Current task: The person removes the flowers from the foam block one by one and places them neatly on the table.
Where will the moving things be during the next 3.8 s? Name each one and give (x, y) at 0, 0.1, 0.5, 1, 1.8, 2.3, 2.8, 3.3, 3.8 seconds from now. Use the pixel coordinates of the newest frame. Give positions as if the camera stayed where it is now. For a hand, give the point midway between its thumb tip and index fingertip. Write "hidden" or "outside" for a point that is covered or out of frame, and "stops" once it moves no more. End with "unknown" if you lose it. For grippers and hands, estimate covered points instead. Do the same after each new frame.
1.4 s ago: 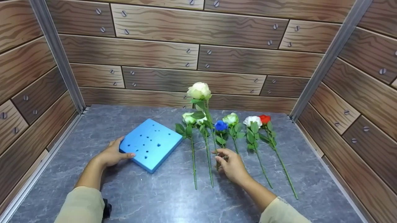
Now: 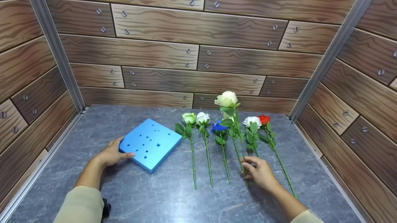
cream rose with long leafy stem: (237, 126) (238, 126) (247, 127) (258, 128) (281, 135) (298, 141) (303, 147) (296, 149) (294, 148)
right hand: (246, 164) (248, 164) (254, 165) (265, 166) (291, 172) (307, 175) (310, 176) (307, 173) (308, 172)

